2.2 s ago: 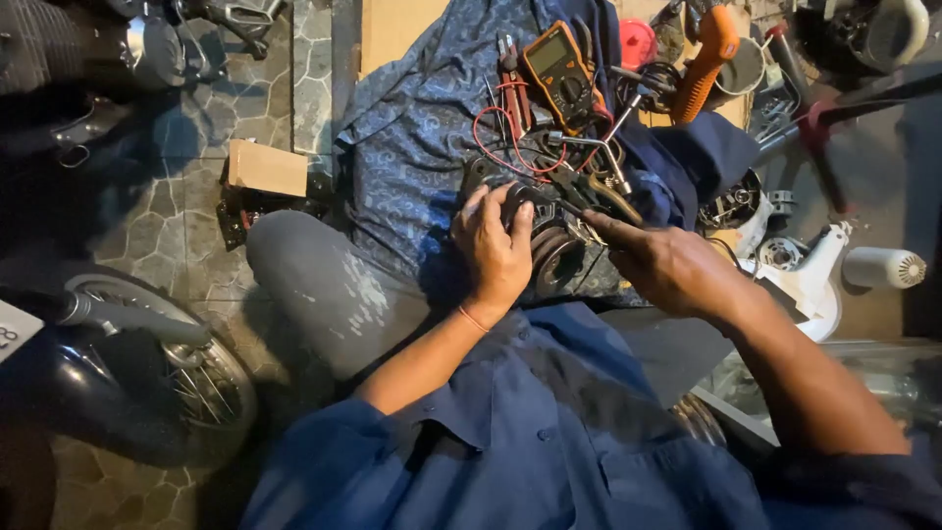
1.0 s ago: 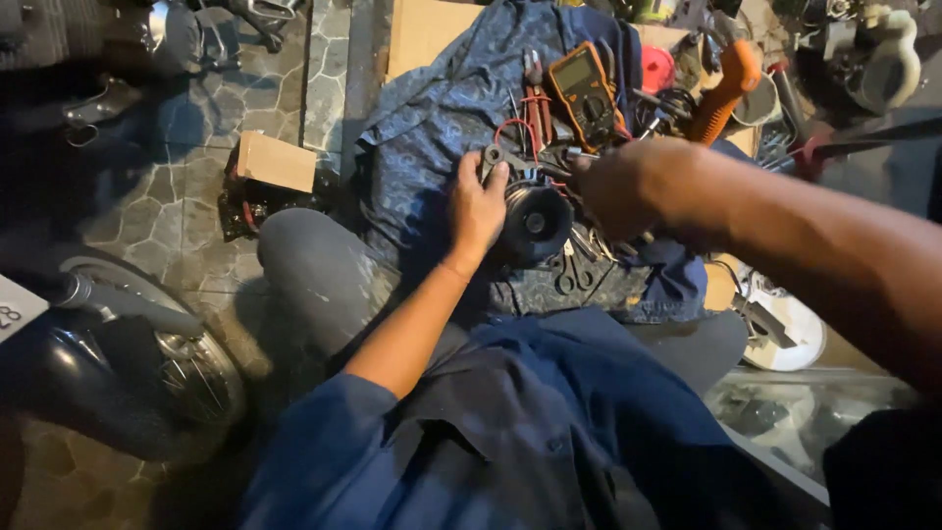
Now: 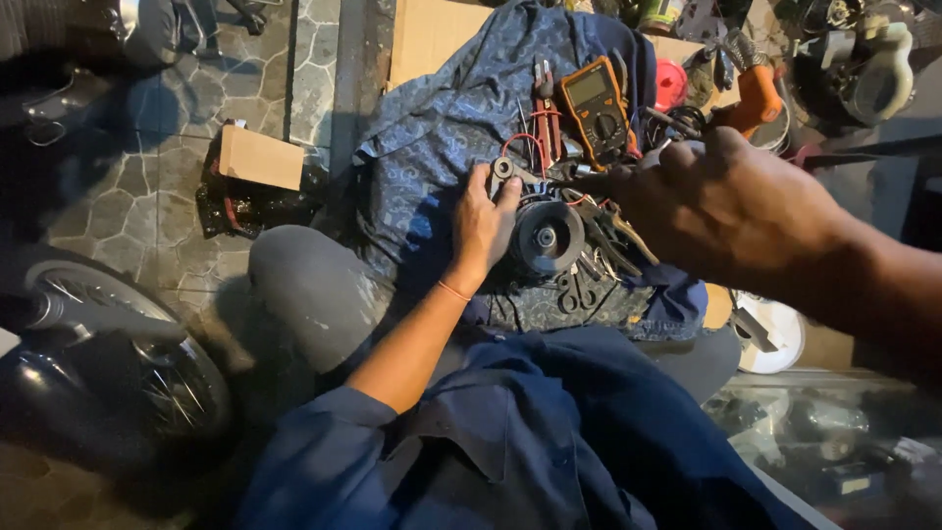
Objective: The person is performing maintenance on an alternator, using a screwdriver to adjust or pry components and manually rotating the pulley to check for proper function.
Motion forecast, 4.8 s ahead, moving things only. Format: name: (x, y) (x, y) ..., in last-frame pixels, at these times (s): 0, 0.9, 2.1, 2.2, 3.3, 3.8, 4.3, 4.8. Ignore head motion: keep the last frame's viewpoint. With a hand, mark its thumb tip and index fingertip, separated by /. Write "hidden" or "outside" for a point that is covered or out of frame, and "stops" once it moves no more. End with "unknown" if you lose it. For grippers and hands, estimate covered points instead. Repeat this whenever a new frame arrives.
black-handled screwdriver: (614, 181) (611, 161) (614, 154) (616, 151) (644, 237) (662, 307) stops
right hand: (655, 191)/(657, 178) (674, 188)/(664, 165) (643, 181)/(661, 180) (634, 176)/(651, 178) (667, 247)/(589, 200) (664, 301)/(606, 271) (658, 290)/(593, 267) (708, 305)/(637, 278)

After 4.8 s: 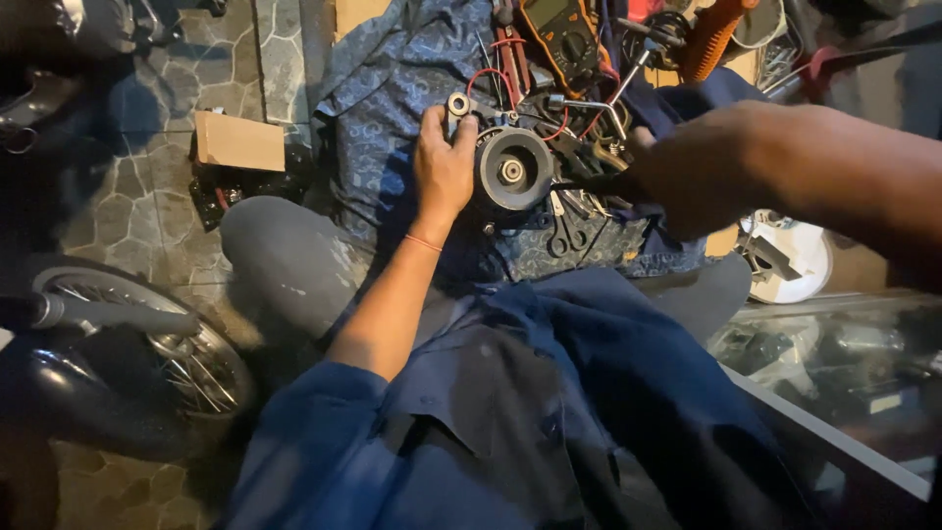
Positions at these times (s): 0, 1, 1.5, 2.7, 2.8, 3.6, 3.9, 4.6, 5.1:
black alternator with pulley: (506, 171) (509, 164) (507, 162) (504, 165) (503, 166) (517, 195) (516, 200) (512, 183) (492, 191)
black-handled screwdriver: (611, 185) (628, 188) (598, 124) (631, 182) (624, 187) (642, 232) stops
left hand: (470, 122)/(460, 117) (473, 117)/(458, 109) (469, 117)/(459, 104) (471, 115)/(460, 108) (445, 128)/(438, 119) (564, 240)/(580, 248) (541, 247)/(538, 265) (497, 88)/(458, 142) (462, 109)/(435, 149)
right hand: (685, 196)/(613, 185) (679, 216)/(651, 180) (659, 198)/(627, 165) (613, 199)/(601, 139) (600, 194)/(582, 132) (470, 140)/(471, 136) (483, 130)/(496, 125) (522, 248)/(534, 247) (517, 234)/(524, 235)

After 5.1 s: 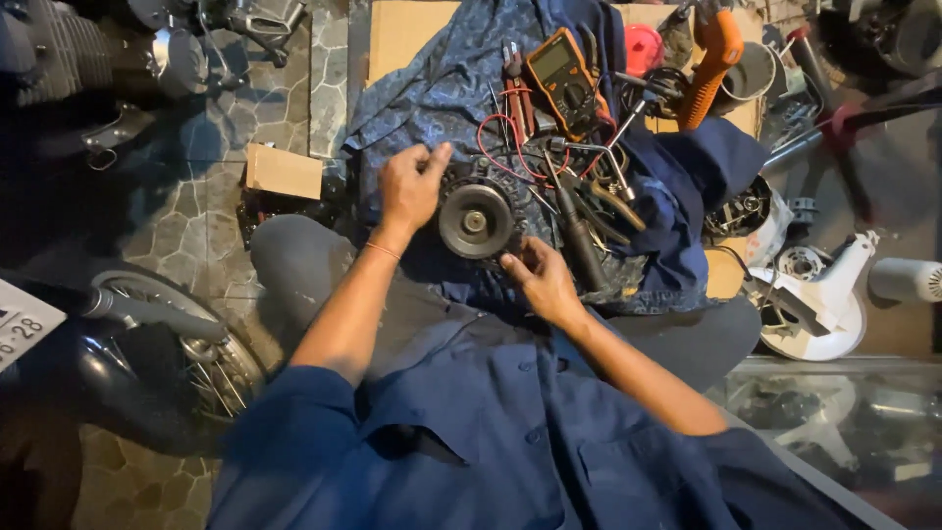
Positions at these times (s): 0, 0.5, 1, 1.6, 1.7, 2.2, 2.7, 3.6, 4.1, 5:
black alternator with pulley: (477, 218) (479, 221) (504, 224) (477, 218) (480, 219) (498, 212) (501, 207) (501, 212) (491, 206) (492, 213)
black-handled screwdriver: (574, 228) (574, 228) (558, 224) (561, 220) (567, 227) (560, 220) (573, 220) (559, 205) (551, 179) (542, 164)
left hand: (448, 146)/(427, 179) (447, 164)/(434, 187) (482, 169)/(467, 174) (441, 160)/(437, 171) (439, 164)/(436, 177) (459, 160)/(451, 174) (462, 156)/(453, 172) (467, 186)/(452, 174) (452, 178)/(458, 171) (447, 183)/(455, 177)
right hand: (501, 258)/(509, 260) (516, 269)/(522, 267) (580, 249)/(563, 190) (567, 256)/(559, 201) (591, 268)/(576, 215) (615, 261)/(576, 213) (620, 253)/(584, 212) (632, 227)/(640, 214) (654, 236)/(619, 203) (651, 233)/(612, 178)

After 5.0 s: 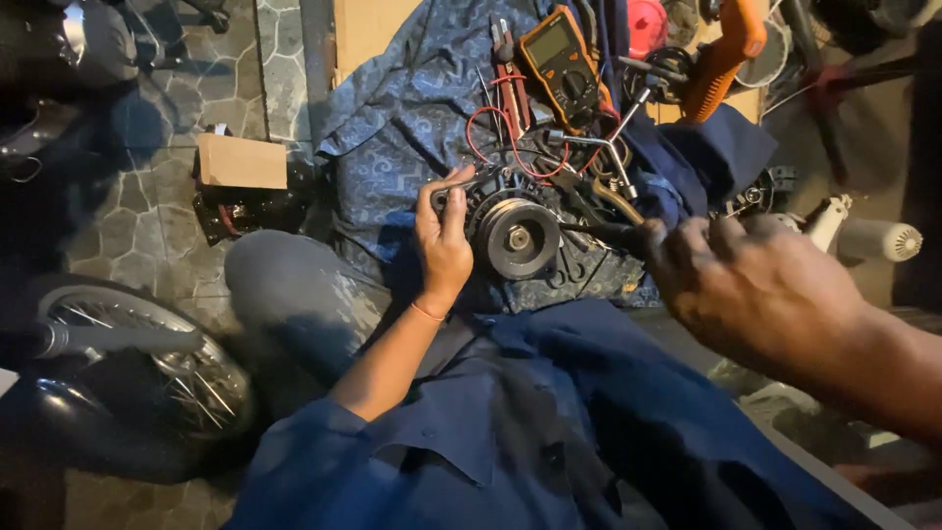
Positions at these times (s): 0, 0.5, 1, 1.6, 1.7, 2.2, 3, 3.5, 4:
black alternator with pulley: (511, 228) (511, 215) (509, 217) (511, 207) (513, 208) (514, 219) stops
black-handled screwdriver: (630, 238) (626, 230) (621, 235) (623, 211) (625, 212) (628, 240) (573, 171) (565, 171) (577, 171)
left hand: (458, 196)/(465, 187) (459, 185)/(465, 174) (457, 188)/(462, 180) (460, 183)/(468, 167) (460, 183)/(469, 168) (461, 194)/(466, 181) (470, 189)/(470, 180) stops
right hand: (704, 269)/(662, 205) (677, 284)/(674, 229) (696, 283)/(634, 233) (667, 243)/(639, 213) (669, 240)/(648, 224) (670, 258)/(661, 255) (599, 196)/(561, 152) (599, 196)/(546, 155) (652, 173)/(617, 135)

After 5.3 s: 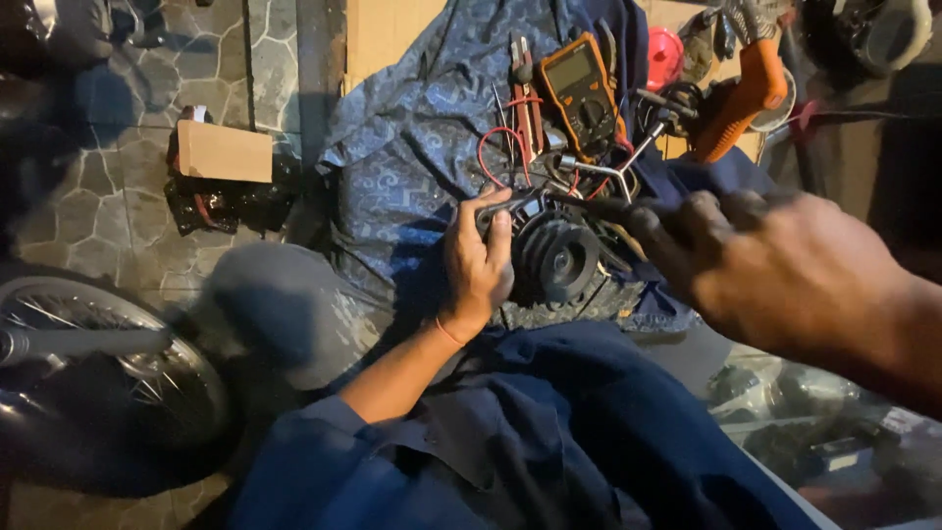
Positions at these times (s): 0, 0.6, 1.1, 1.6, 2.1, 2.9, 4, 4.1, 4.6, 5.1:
black alternator with pulley: (542, 253) (543, 247) (541, 249) (539, 236) (542, 262) (507, 267) (507, 264) (509, 266) (513, 272) (502, 289)
black-handled screwdriver: (618, 212) (627, 207) (617, 210) (620, 195) (628, 231) (607, 258) stops
left hand: (506, 218)/(504, 199) (506, 215)/(504, 196) (499, 220)/(498, 201) (499, 212)/(499, 191) (503, 229)/(505, 213) (464, 228)/(460, 221) (449, 261)/(458, 212) (458, 263)/(451, 204) (466, 273)/(455, 215) (466, 292)/(447, 234)
right hand: (712, 264)/(653, 207) (681, 221)/(677, 221) (750, 283)/(723, 249) (682, 227)/(648, 202) (677, 270)/(658, 247) (607, 268)/(584, 221) (521, 317)/(553, 225) (525, 313)/(548, 220) (539, 317)/(554, 217) (530, 333)/(545, 244)

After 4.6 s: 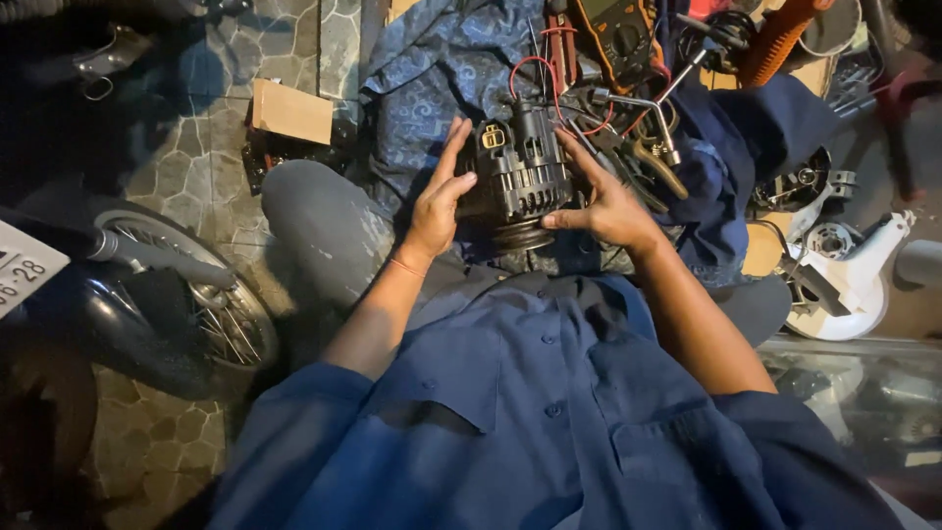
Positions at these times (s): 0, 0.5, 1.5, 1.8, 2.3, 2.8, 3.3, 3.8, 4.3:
black alternator with pulley: (518, 180) (507, 194) (527, 179) (528, 180) (540, 198) (543, 202) (536, 201) (535, 207) (529, 205)
left hand: (473, 175)/(465, 120) (471, 192)/(457, 139) (510, 170)/(476, 133) (511, 173)/(477, 134) (539, 217)/(507, 170) (540, 226)/(513, 177) (517, 213)/(481, 163) (475, 157)/(489, 154) (522, 164)/(490, 164)
right hand: (544, 229)/(559, 127) (534, 244)/(548, 149) (561, 227)/(561, 211) (567, 221)/(556, 214) (544, 247)/(592, 180) (542, 263)/(585, 180) (541, 267)/(585, 183) (556, 255)/(583, 182) (591, 185)/(550, 190)

